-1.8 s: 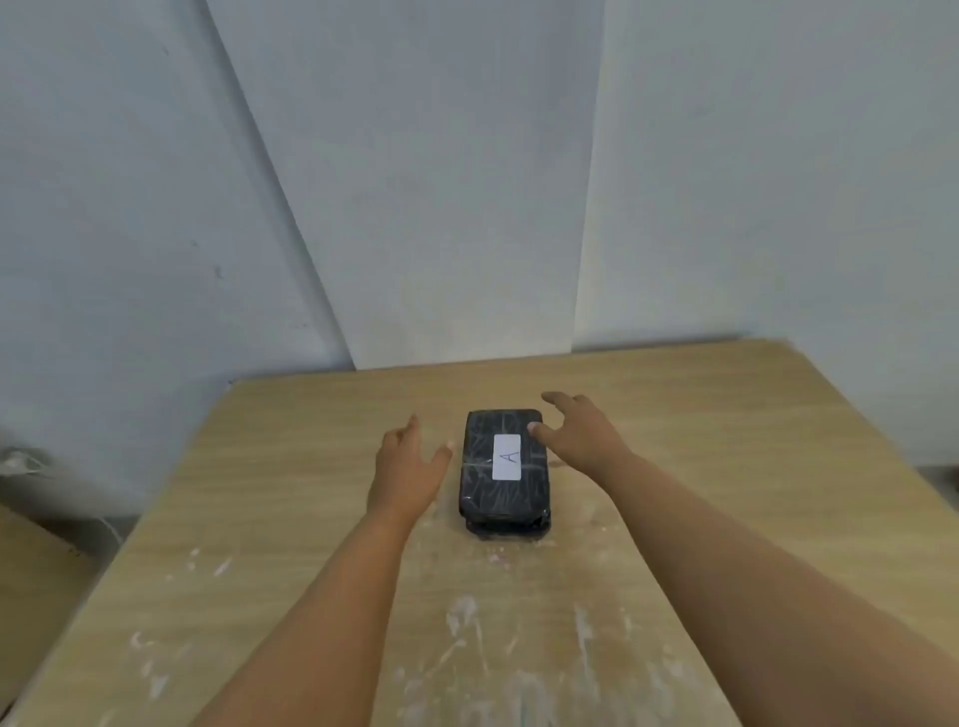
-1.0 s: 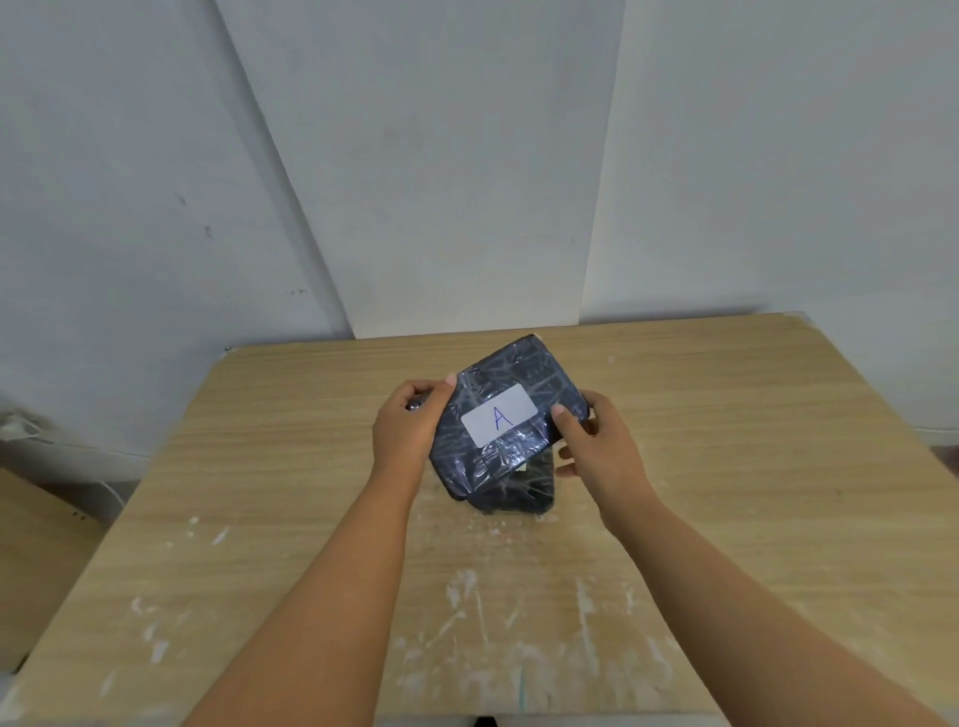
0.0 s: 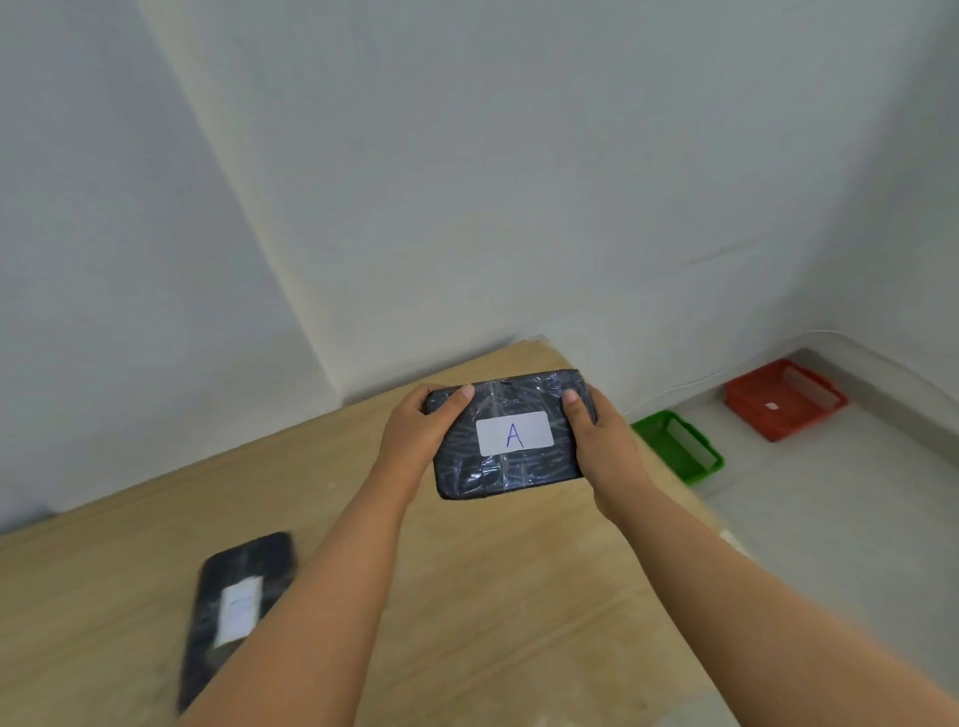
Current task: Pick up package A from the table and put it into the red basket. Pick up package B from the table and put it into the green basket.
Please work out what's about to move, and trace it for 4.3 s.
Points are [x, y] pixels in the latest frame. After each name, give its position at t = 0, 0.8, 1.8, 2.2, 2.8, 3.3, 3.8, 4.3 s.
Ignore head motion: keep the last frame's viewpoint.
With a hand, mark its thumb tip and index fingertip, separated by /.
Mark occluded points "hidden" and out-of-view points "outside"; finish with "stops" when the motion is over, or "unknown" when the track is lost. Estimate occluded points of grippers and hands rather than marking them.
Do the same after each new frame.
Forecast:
black wrapped package labeled A: [512, 435] [936, 281] [862, 264] [786, 356] [759, 393] stops
left hand: [474, 386]/[465, 394] [893, 277]/[861, 267] [851, 262]/[832, 265] [779, 358]/[763, 357] [755, 396]/[745, 394] [779, 358]/[758, 349] [827, 275]/[794, 258] [824, 354]/[775, 324]
right hand: [570, 388]/[561, 381] outside [882, 247]/[872, 255] [798, 343]/[792, 348] [770, 381]/[766, 385] [806, 342]/[798, 338] [862, 270]/[828, 269] [832, 308]/[788, 280]

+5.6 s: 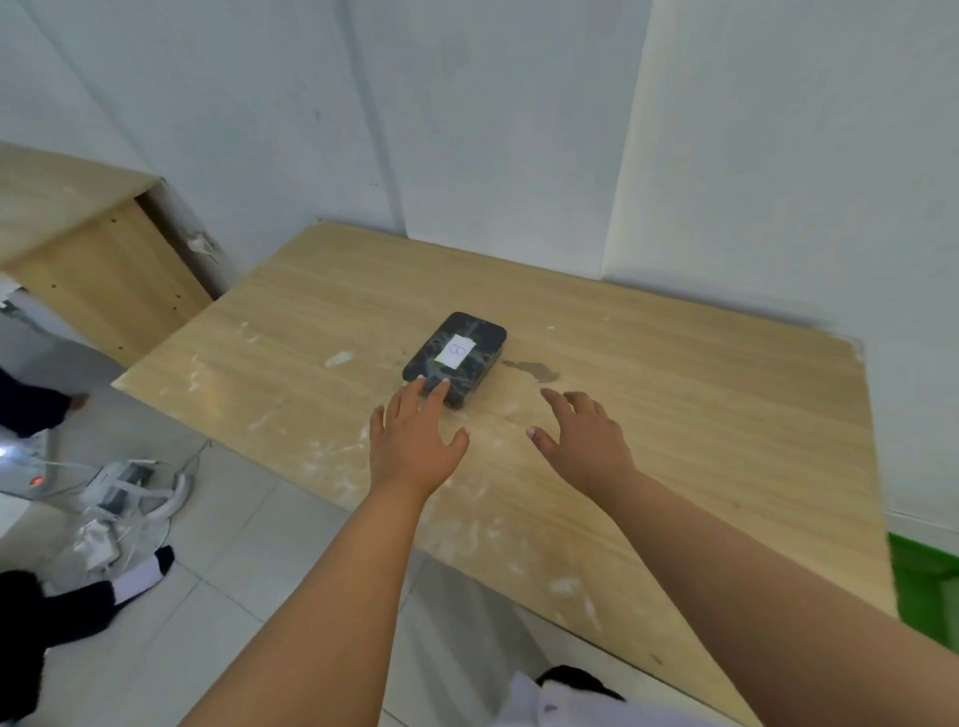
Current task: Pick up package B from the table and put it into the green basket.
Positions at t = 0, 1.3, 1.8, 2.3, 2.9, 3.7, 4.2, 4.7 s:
black wrapped package labeled B: [456, 355] [435, 325] [489, 332] [764, 436] outside outside [929, 560] [878, 565]
left hand: [463, 426]/[441, 378] [406, 272]/[422, 278] [455, 280]/[473, 276] [714, 363]/[727, 358] outside outside [897, 554]/[884, 542] [854, 562]/[848, 551]
right hand: [532, 426]/[549, 390] [449, 284]/[456, 305] [535, 295]/[556, 298] [856, 472]/[879, 482] outside outside outside [908, 567]/[907, 574]

